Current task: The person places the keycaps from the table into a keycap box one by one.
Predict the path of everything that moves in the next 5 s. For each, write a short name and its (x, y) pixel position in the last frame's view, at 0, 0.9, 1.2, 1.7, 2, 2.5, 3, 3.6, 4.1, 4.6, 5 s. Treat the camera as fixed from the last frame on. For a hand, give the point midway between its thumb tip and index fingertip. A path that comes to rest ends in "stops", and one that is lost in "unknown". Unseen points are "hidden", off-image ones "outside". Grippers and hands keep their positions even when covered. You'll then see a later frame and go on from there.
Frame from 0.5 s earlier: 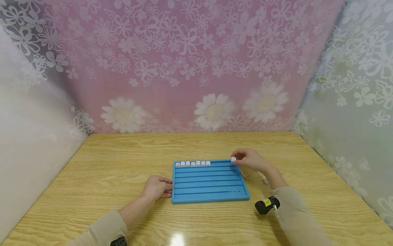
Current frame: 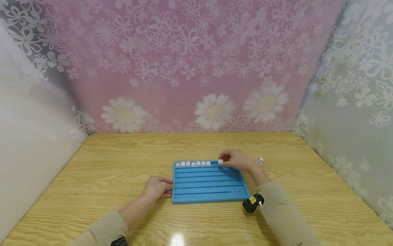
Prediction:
right hand: (223, 162) (220, 164) (221, 163) (221, 164) (221, 164) (219, 163) (218, 163) (217, 163) (230, 159) (255, 155) (265, 153)

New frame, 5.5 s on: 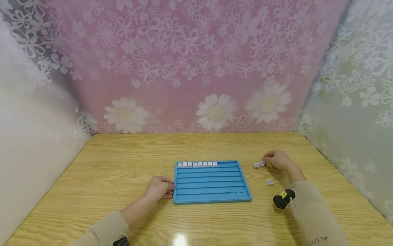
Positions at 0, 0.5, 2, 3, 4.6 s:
white keycap: (263, 160) (264, 161) (256, 160) (239, 159) (223, 163)
right hand: (266, 158) (267, 161) (258, 159) (242, 160) (226, 163)

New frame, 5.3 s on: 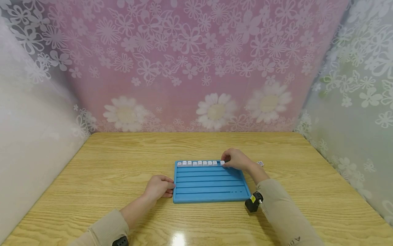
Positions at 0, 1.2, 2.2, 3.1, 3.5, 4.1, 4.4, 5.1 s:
white keycap: (261, 163) (261, 163) hidden (260, 164) (260, 163) (260, 161) (258, 162) (249, 161)
right hand: (226, 163) (224, 163) (239, 156) (262, 163) (261, 163) (261, 160) (259, 161) (251, 161)

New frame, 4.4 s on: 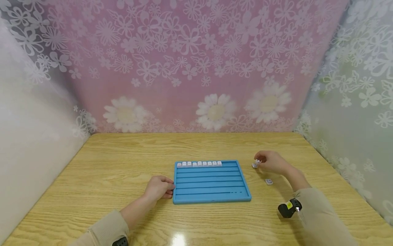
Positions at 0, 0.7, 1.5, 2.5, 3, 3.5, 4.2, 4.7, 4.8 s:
white keycap: (257, 162) (249, 161) (241, 163) (235, 163) (230, 160) stops
right hand: (258, 161) (251, 162) (244, 164) (237, 163) (233, 161) stops

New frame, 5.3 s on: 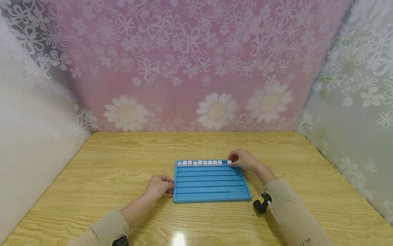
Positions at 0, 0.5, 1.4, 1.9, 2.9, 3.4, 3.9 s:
right hand: (233, 162) (232, 162) (228, 162) (231, 160) (255, 163) stops

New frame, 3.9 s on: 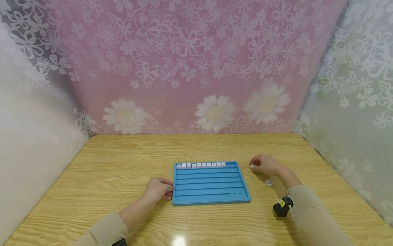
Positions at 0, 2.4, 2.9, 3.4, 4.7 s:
white keycap: (252, 166) (240, 161) (238, 159) (235, 160) (232, 163)
right hand: (254, 167) (243, 161) (241, 160) (238, 160) (234, 162)

